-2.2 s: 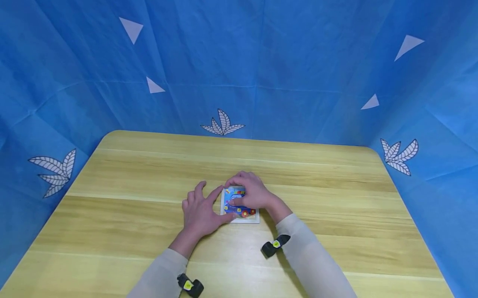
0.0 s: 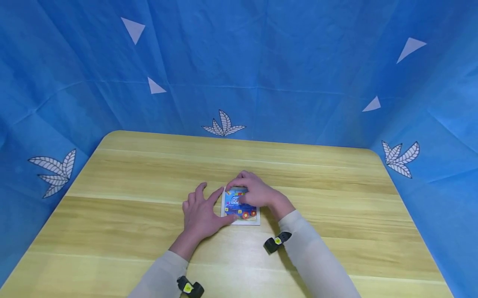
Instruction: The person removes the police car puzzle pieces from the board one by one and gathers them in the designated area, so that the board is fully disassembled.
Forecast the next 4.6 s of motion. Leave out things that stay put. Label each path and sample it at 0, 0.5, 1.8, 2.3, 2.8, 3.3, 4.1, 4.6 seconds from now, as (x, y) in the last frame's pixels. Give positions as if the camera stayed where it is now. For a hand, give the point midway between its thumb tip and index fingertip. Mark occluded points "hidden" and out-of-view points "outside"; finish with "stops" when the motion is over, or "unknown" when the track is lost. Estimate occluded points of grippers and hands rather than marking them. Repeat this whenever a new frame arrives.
light blue corner puzzle piece with a pale motif: (229, 193) (229, 193) (229, 193) (229, 193) (231, 195) (233, 192) (255, 188) (269, 187)
right hand: (234, 194) (235, 192) (236, 191) (238, 194) (236, 195) (237, 192) (260, 187) (274, 187)

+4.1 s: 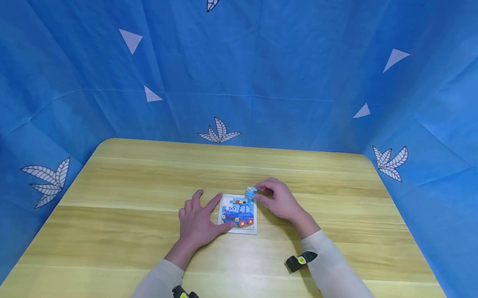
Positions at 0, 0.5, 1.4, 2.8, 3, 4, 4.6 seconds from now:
light blue corner puzzle piece with a pale motif: (251, 193) (265, 192) (270, 196) hidden hidden (271, 192) (271, 192)
right hand: (256, 192) (270, 192) (274, 195) (240, 200) (238, 200) (238, 205) (235, 205)

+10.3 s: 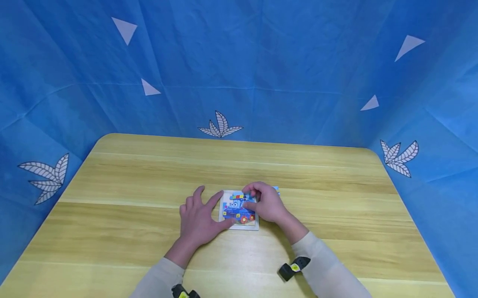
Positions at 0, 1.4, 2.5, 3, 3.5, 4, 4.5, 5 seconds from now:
puzzle piece with red and yellow siren lights: (239, 196) (242, 195) (246, 193) (244, 193) (256, 193) (286, 195) (296, 191) (294, 192)
right hand: (244, 198) (248, 197) (249, 195) (248, 194) (260, 195) (290, 196) (299, 192) (296, 192)

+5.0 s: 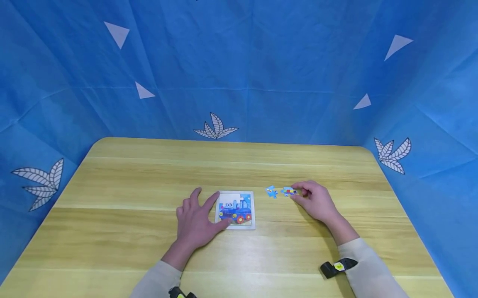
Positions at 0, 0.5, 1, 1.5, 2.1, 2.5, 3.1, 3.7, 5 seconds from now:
right hand: (292, 192) (275, 190) (275, 193) (274, 189) (254, 199) stops

